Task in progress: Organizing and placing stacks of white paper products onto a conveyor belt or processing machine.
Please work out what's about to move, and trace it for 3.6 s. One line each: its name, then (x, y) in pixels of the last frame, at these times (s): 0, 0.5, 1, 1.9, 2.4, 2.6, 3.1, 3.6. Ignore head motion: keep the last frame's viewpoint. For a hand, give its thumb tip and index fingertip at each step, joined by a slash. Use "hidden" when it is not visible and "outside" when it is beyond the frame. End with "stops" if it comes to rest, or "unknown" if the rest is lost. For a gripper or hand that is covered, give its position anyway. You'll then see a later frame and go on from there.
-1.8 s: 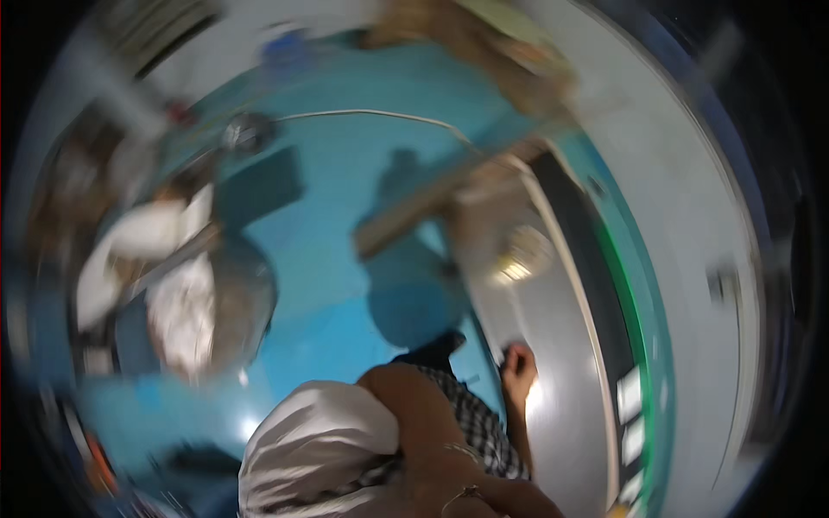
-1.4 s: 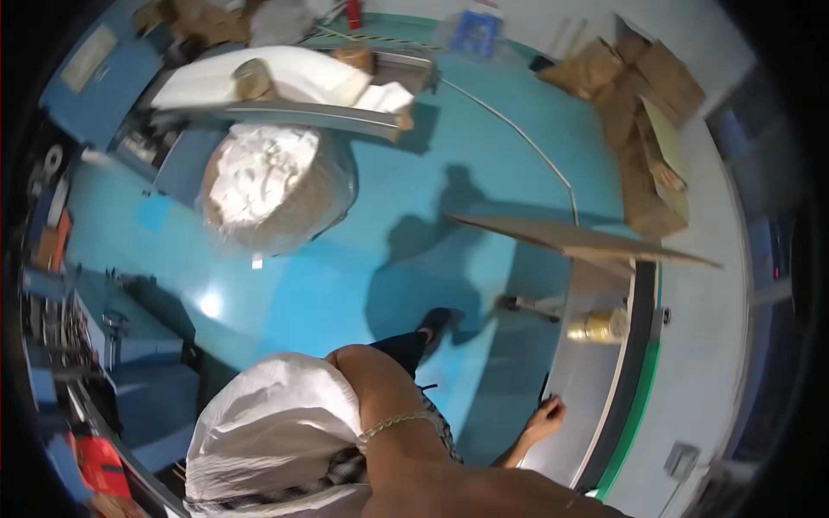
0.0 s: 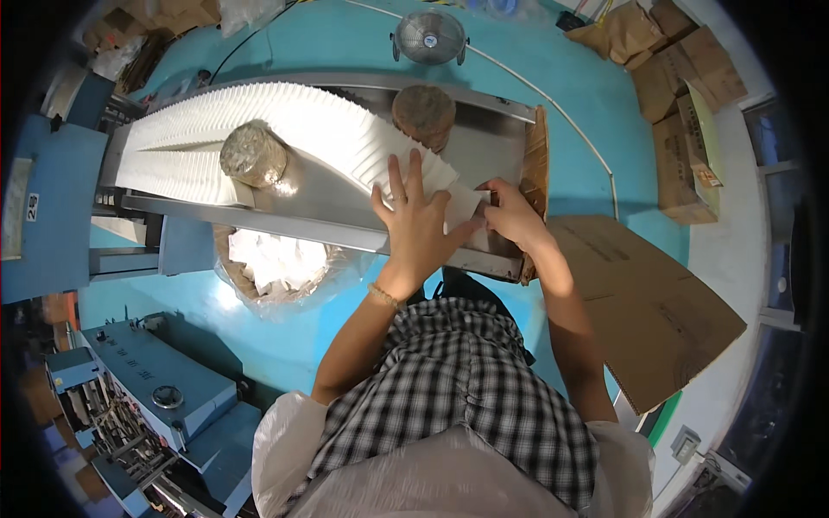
long row of white folded napkins: (330, 123) (336, 121) (340, 123) (317, 103) (321, 109) (322, 108) (328, 111) (352, 114)
brown cylindrical weight: (424, 114) (424, 114) (424, 114) (477, 196) (472, 207) stops
shiny tape-wrapped cylindrical weight: (254, 154) (254, 154) (254, 154) (254, 154) (256, 173) (247, 182) stops
left hand: (473, 227)/(445, 204) (444, 227)/(440, 185) (438, 213)/(436, 190) (467, 137)/(452, 98) (272, 173)/(251, 146) (251, 148)/(245, 124) (223, 107)/(218, 110) (268, 101)/(238, 99)
right hand: (482, 198)/(485, 184) (496, 186)/(495, 171) (459, 158)/(463, 163) (472, 205)/(499, 158) (451, 123)/(469, 113) (454, 123)/(473, 115) (450, 129)/(473, 119) (484, 133)/(505, 129)

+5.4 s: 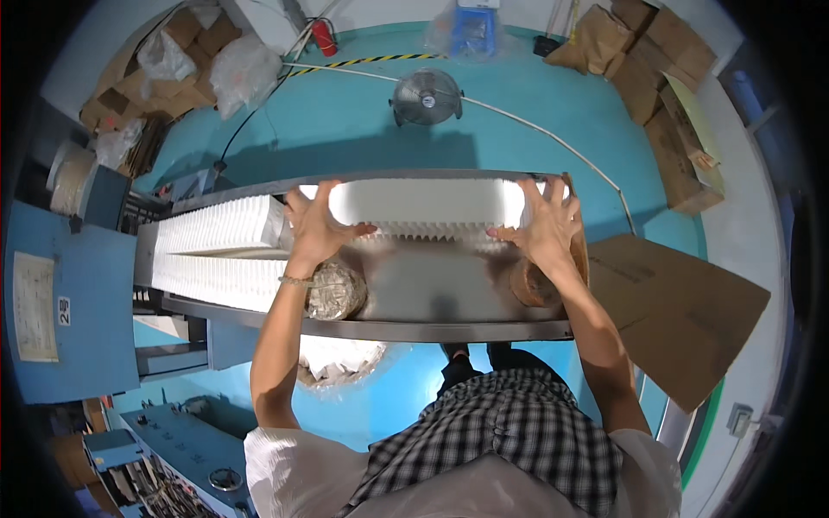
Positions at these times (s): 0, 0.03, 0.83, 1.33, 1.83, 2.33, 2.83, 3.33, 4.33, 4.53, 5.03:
long row of white folded napkins: (421, 205) (424, 199) (698, 484) (630, 459) (634, 454) (654, 453) (656, 456) (656, 448) stops
white folded napkin pack: hidden hidden hidden hidden hidden hidden hidden (652, 501) outside stops
left hand: (369, 230)/(336, 178) (366, 227)/(333, 173) (698, 430)/(735, 436) (645, 415)/(664, 398) (657, 395)/(663, 374) (658, 437)/(671, 425) (637, 496)/(641, 489) (634, 492)/(642, 486) (638, 487)/(649, 481) stops
right hand: (499, 232)/(519, 184) (503, 229)/(523, 180) (661, 514)/outside (622, 483)/(634, 484) (616, 504)/(600, 503) (640, 491)/(630, 492) (637, 502)/(633, 498) (628, 493)/(616, 489) (641, 484)/(633, 481) stops

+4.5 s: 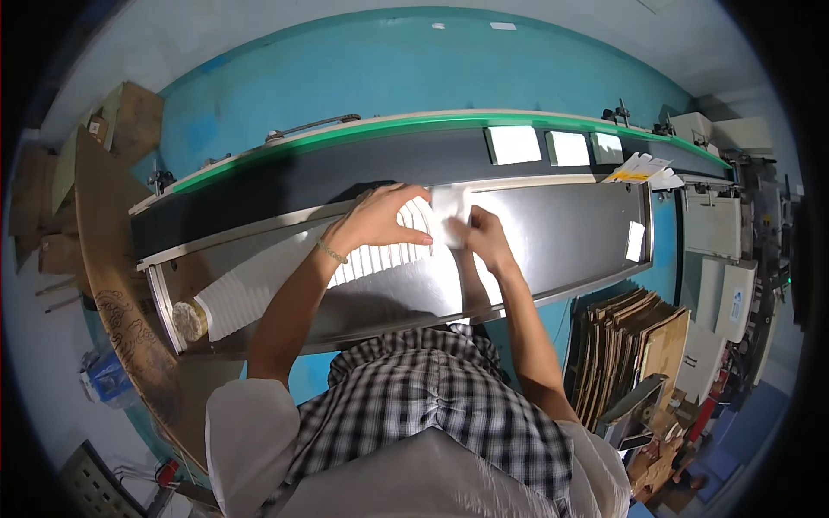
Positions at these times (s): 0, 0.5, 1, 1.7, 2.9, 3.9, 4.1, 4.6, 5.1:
long row of white folded napkins: (317, 262) (308, 267) (302, 269) (303, 271) (296, 273) (287, 277) (288, 275) (284, 274) (292, 279)
white folded napkin pack: (449, 214) (505, 157) (505, 157) (505, 157) hidden hidden hidden hidden hidden
white folded napkin pack: hidden (436, 223) (486, 145) (486, 145) (486, 145) hidden hidden hidden hidden
white folded napkin pack: hidden hidden (425, 226) (496, 144) (496, 144) hidden hidden hidden hidden
white folded napkin pack: hidden hidden hidden (426, 194) (573, 150) (573, 150) (573, 150) hidden hidden
white folded napkin pack: hidden hidden hidden hidden (389, 178) (469, 153) stops
white folded napkin pack: hidden hidden hidden hidden hidden (424, 224) (431, 149) (473, 140) (473, 140)
white folded napkin pack: hidden hidden hidden hidden hidden hidden hidden (349, 210) (463, 169)
left hand: (428, 242)/(427, 199) (418, 246)/(421, 198) (408, 246)/(412, 196) (403, 247)/(401, 202) (388, 253)/(385, 209) (372, 261)/(370, 212) (374, 258)/(366, 214) (361, 259)/(356, 215) (342, 267)/(345, 220)
right hand: (454, 208)/(453, 206) (441, 219)/(440, 216) (429, 220)/(430, 224) (432, 192)/(432, 198) (418, 179)/(414, 186) (397, 230)/(400, 233) (401, 175)/(397, 187) (393, 199)/(394, 201) (360, 229)/(363, 226)

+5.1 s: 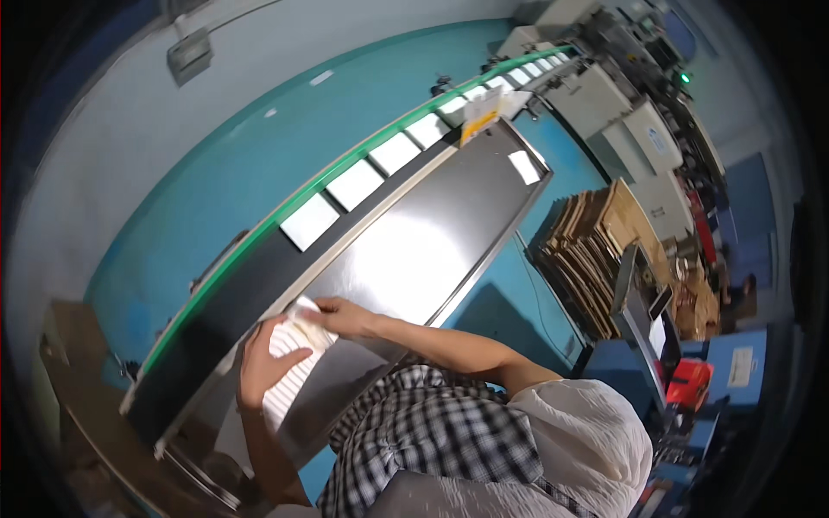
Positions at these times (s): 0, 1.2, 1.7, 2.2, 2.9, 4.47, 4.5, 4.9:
long row of white folded napkins: (275, 388) (268, 390) (264, 392) (258, 396) (252, 398) (240, 402) (240, 402) (231, 413)
white folded napkin pack: hidden (249, 377) (222, 300) (222, 300) (222, 300) hidden hidden hidden
white folded napkin pack: hidden hidden (306, 327) (293, 237) (293, 237) hidden hidden hidden
left hand: (306, 355)/(284, 318) (310, 344)/(278, 302) (305, 351)/(281, 314) (292, 351)/(266, 316) (284, 365)/(261, 330) (246, 384)/(231, 359) (247, 385)/(231, 359) (243, 398)/(222, 366)
right hand: (301, 318)/(304, 314) (309, 320)/(324, 316) (306, 318)/(312, 314) (278, 327)/(288, 316) (280, 332)/(288, 329) (228, 307)/(232, 315) (229, 305)/(234, 314) (234, 372)/(244, 364)

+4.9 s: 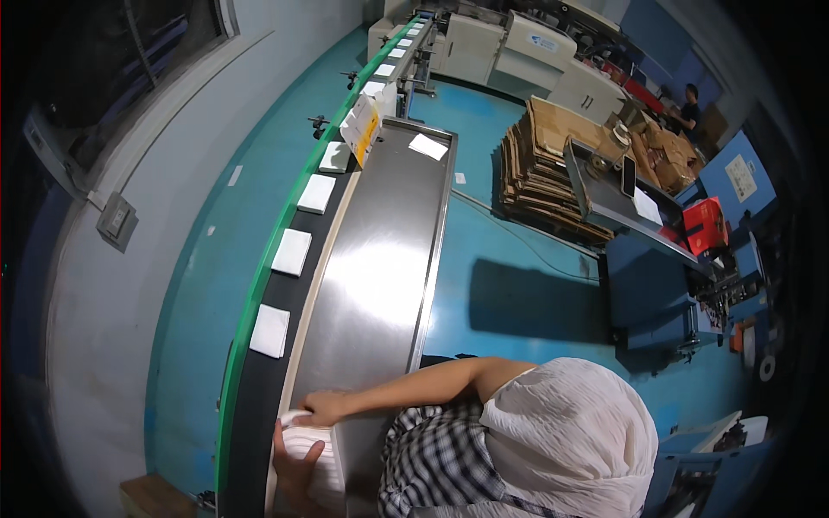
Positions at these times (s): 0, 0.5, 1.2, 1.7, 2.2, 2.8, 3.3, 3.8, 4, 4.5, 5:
long row of white folded napkins: (315, 469) (326, 506) outside outside outside outside outside outside outside outside outside
left hand: (320, 444)/(282, 422) (334, 473)/(297, 459) (339, 490)/(298, 475) (337, 496)/(301, 484) (336, 508)/(301, 497) outside/(300, 512) outside outside outside outside outside
right hand: (297, 422)/(306, 414) (297, 463)/(302, 448) (314, 477)/(315, 460) (297, 474)/(306, 463) (279, 457)/(288, 456) (276, 473)/(283, 471) (300, 502)/(301, 493) outside/(318, 512) (272, 495)/(280, 495) outside/(311, 515) outside

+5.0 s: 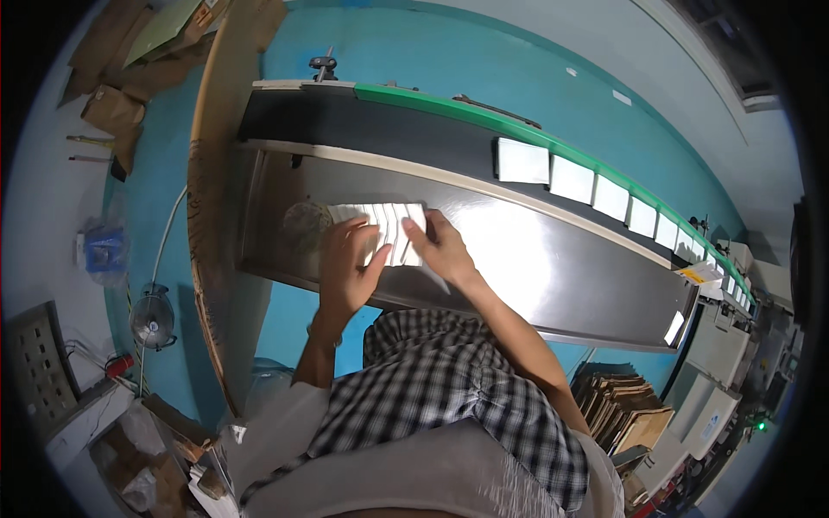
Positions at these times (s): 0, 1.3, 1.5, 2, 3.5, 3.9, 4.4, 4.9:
long row of white folded napkins: (376, 233) (364, 204) (364, 199) (346, 189) (349, 185) (332, 181) (328, 182) (322, 183)
white folded napkin pack: hidden (390, 205) (434, 128) (434, 128) (434, 128) hidden hidden hidden
white folded napkin pack: hidden hidden hidden (378, 157) (434, 130) (434, 130) (434, 130) hidden
white folded napkin pack: hidden hidden hidden hidden (330, 166) (355, 132) (376, 119) (376, 119)
white folded napkin pack: hidden hidden hidden hidden hidden hidden (358, 179) (402, 128)
left hand: (386, 253)/(373, 228) (391, 223)/(356, 174) (381, 211)/(347, 169) (368, 205)/(337, 164) (351, 189)/(333, 167) (341, 190)/(322, 167) (337, 191)/(322, 169) (331, 188)/(320, 167)
right hand: (409, 222)/(417, 223) (408, 207)/(410, 208) (434, 168)/(430, 178) (408, 173)/(409, 179) (357, 173)/(369, 180) (383, 157)/(381, 161) (355, 177)/(360, 179) (336, 184)/(342, 183)

